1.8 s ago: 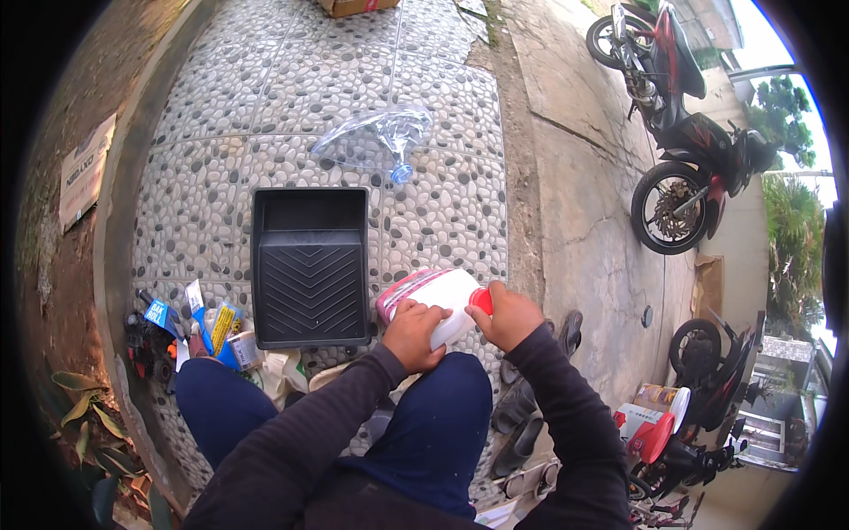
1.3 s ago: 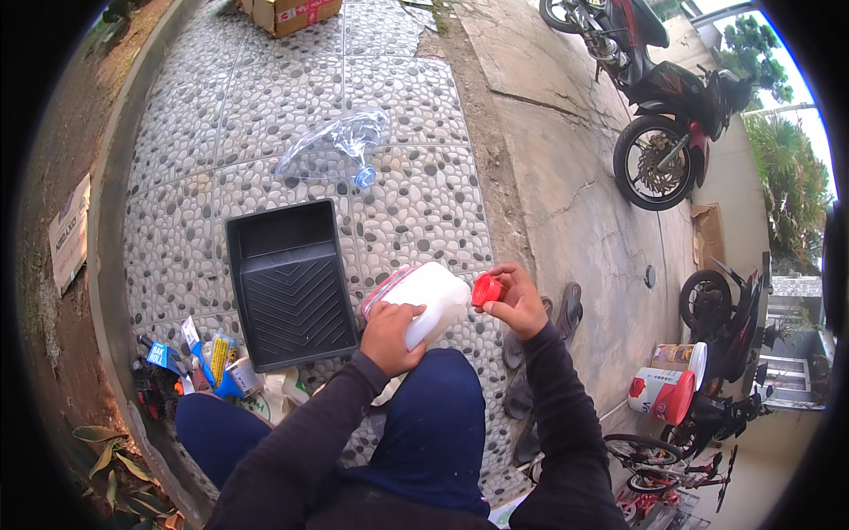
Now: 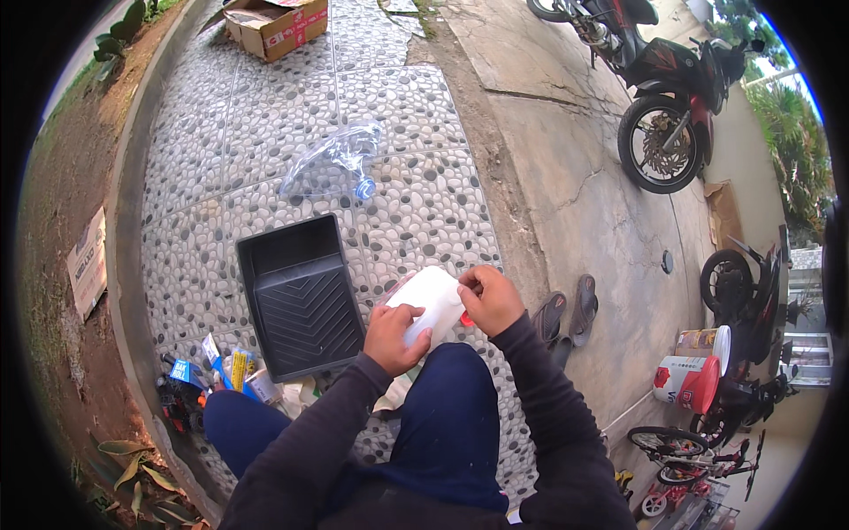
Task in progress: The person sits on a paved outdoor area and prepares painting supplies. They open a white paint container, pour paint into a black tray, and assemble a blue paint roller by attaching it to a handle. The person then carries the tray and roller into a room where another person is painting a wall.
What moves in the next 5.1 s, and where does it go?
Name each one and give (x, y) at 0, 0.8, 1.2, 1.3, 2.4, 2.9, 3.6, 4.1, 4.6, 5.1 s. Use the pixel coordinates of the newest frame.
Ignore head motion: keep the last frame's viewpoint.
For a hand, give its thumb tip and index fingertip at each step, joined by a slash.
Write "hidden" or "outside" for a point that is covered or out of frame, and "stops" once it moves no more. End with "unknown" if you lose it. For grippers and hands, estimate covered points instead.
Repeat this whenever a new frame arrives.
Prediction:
white plastic jug with pink label: (424, 301) (425, 304) (426, 302) (425, 303) (426, 309) (428, 306) (418, 282) (418, 275) (396, 303) (396, 310)
left hand: (427, 334)/(420, 314) (425, 333)/(418, 313) (421, 332)/(414, 311) (421, 332)/(414, 312) (410, 335)/(406, 313) (428, 337)/(413, 321) (443, 298)/(439, 298) (441, 287)/(446, 284) (396, 306)/(407, 295) (389, 310)/(402, 301)
right hand: (462, 290)/(464, 284) (447, 299)/(461, 283) (446, 291)/(456, 285) (449, 291)/(457, 287) (457, 324)/(463, 321) (445, 339)/(454, 309) (442, 334)/(444, 305) (455, 301)/(434, 289) (417, 345)/(436, 291) (425, 352)/(438, 294)

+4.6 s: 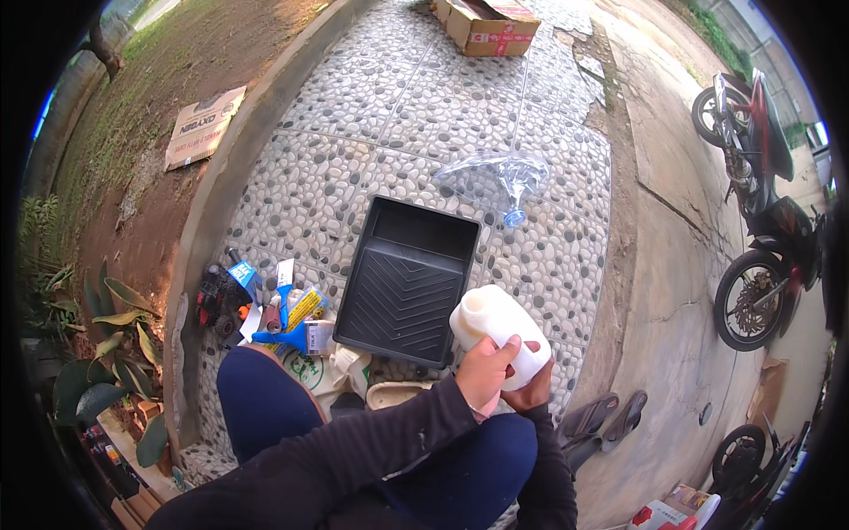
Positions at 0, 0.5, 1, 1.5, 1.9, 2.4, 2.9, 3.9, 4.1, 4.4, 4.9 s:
white plastic jug with pink label: (501, 333) (497, 339) (487, 332) (483, 311) (486, 303) (486, 301) (488, 302) (493, 310) stops
left hand: (513, 336)/(522, 331) (501, 337)/(513, 334) (487, 320)/(500, 316) (484, 292)/(493, 290) (485, 277)/(489, 274) (485, 278)/(489, 273) (486, 277)/(489, 273) (494, 287)/(503, 285) stops
right hand: (494, 379)/(532, 340) (495, 389)/(533, 344) (496, 378)/(526, 334) (492, 362)/(523, 316) (496, 356)/(528, 311) (497, 356)/(527, 311) (500, 359)/(528, 315) (495, 362)/(534, 318) (497, 363)/(535, 319) (497, 364)/(534, 319) (492, 360)/(527, 318)

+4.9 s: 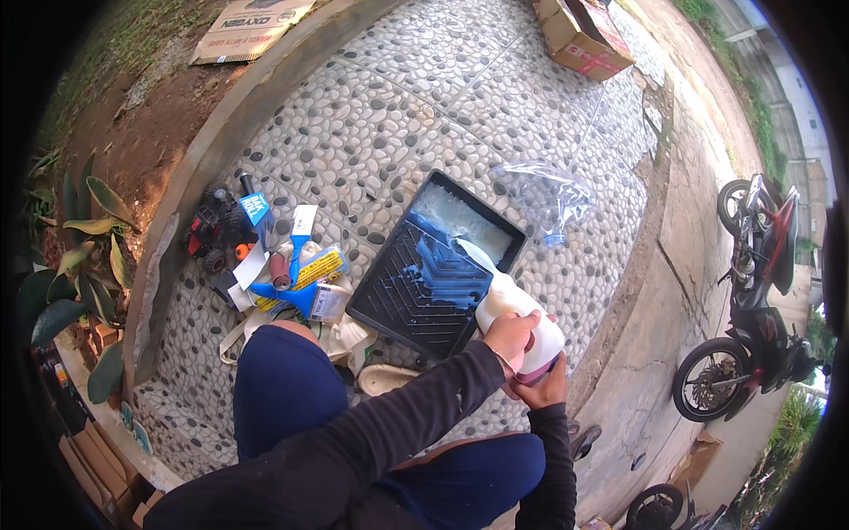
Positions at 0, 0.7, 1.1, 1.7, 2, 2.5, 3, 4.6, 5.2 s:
white plastic jug with pink label: (523, 329) (524, 329) (523, 327) (523, 326) (523, 327) (529, 325) (538, 325) (564, 348) (564, 348)
red screw cap: hidden hidden hidden hidden hidden hidden hidden (600, 365) (602, 333)
left hand: (536, 309)/(544, 314) (540, 311)/(544, 312) (537, 309)/(543, 310) (535, 309)/(541, 308) (536, 309)/(541, 308) (552, 317)/(555, 320) (571, 343)/(566, 340) (555, 355)/(551, 339) (589, 342)/(594, 321)
right hand: (510, 375)/(550, 344) (510, 377)/(552, 344) (510, 378)/(554, 344) (509, 376)/(553, 344) (509, 377)/(553, 345) (507, 375)/(551, 342) (515, 364)/(552, 334) (615, 361)/(608, 353) (621, 336)/(610, 325)

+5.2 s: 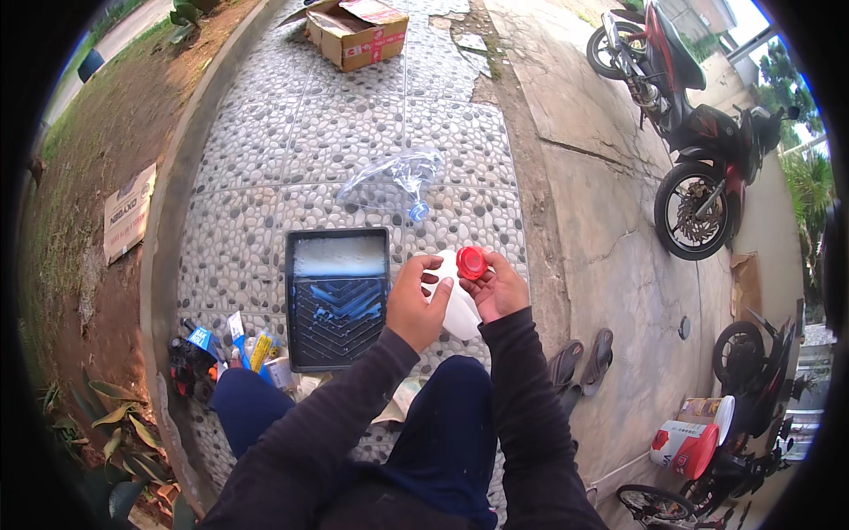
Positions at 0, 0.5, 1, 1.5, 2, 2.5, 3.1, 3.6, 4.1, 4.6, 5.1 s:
red screw cap: (471, 262) (448, 267) (473, 258) (471, 256) (452, 262) (450, 266) (457, 267) (453, 268) (460, 264) (471, 264) (479, 260)
left hand: (447, 281)/(439, 261) (428, 278)/(428, 258) (444, 275)/(441, 256) (449, 263)/(440, 257) (430, 269)/(431, 256) (450, 301)/(437, 262) (449, 307)/(435, 268) (448, 306)/(434, 267) (387, 293)/(384, 266) (246, 357)/(239, 354) (253, 393)/(251, 380)
right hand: (490, 253)/(478, 250) (443, 275)/(453, 251) (477, 256)/(479, 241) (475, 254)/(478, 243) (451, 270)/(457, 246) (447, 276)/(453, 259) (445, 272)/(466, 250) (447, 278)/(452, 253) (448, 270)/(472, 259) (454, 270)/(473, 255) (459, 265)/(476, 253)

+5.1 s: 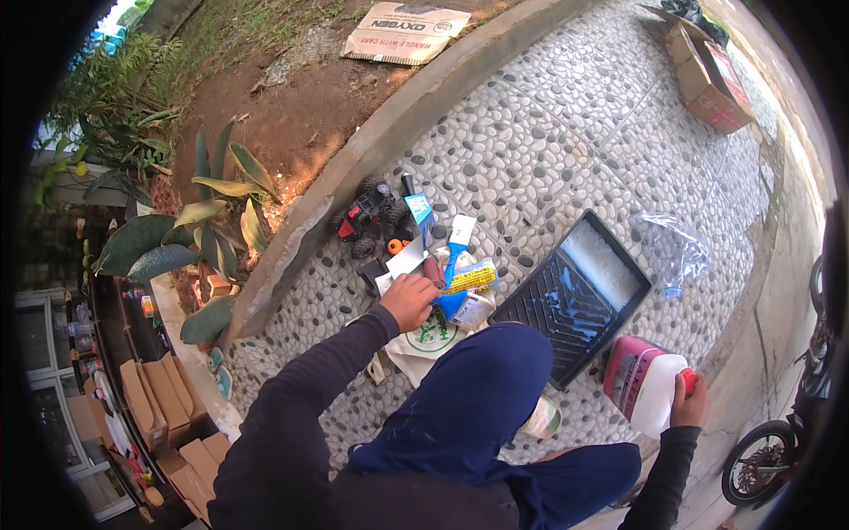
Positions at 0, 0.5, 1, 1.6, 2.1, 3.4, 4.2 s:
wide blue-handled paintbrush in wrapper: (456, 306) (449, 312) (556, 253) (635, 325) (625, 321) (646, 328) (665, 352)
left hand: (427, 303)/(437, 291) (437, 316)/(443, 306) (539, 291)/(546, 273) (628, 293)/(623, 286) (602, 267)/(597, 270) (604, 286)/(609, 292) (605, 308)/(622, 305)
right hand: (681, 376)/(691, 376) (679, 376)/(694, 372) (622, 345)/(652, 312) (634, 337)/(665, 316) (602, 323)/(636, 301) (589, 328)/(602, 325) (577, 334)/(575, 322)

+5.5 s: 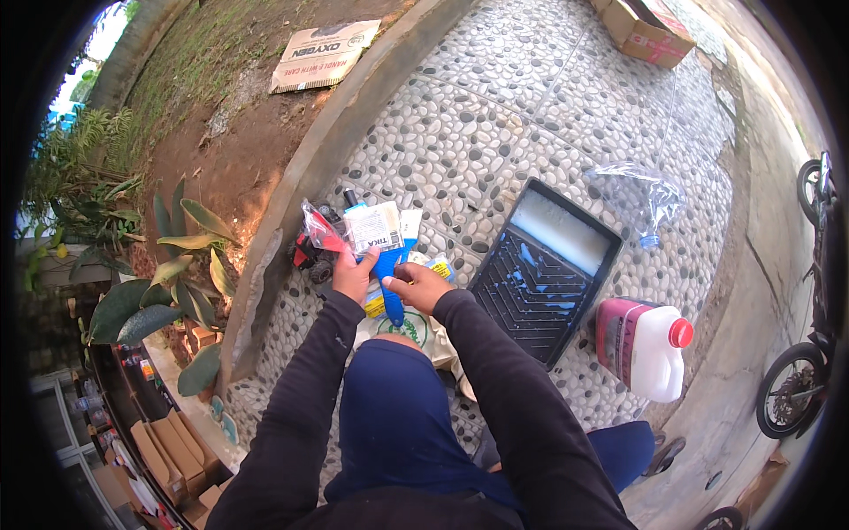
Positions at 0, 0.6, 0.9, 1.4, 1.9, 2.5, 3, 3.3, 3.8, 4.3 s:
wide blue-handled paintbrush in wrapper: (381, 249) (410, 283) stops
blue paint roller in yellow-labelled wrapper: (411, 285) (405, 287) (398, 314) (317, 195) (493, 116) (523, 371) (496, 424) (481, 388) (390, 214) (375, 239)
left hand: (366, 252)/(362, 240) (382, 323)/(372, 299) (364, 340)/(362, 309) (271, 251)/(266, 196) (369, 157)/(428, 159) (411, 348)/(457, 331) (411, 469)/(444, 384) (439, 424)/(435, 336) (350, 266)/(336, 205) (350, 272)/(338, 236)
right hand: (389, 283)/(393, 279) (459, 337)/(464, 328) (478, 331)/(482, 322) (492, 287)/(492, 269) (554, 300)/(564, 270) (645, 369)/(638, 330) (580, 393)/(603, 342) (559, 328)/(573, 302) (516, 310)/(522, 290) (482, 306)/(485, 285)

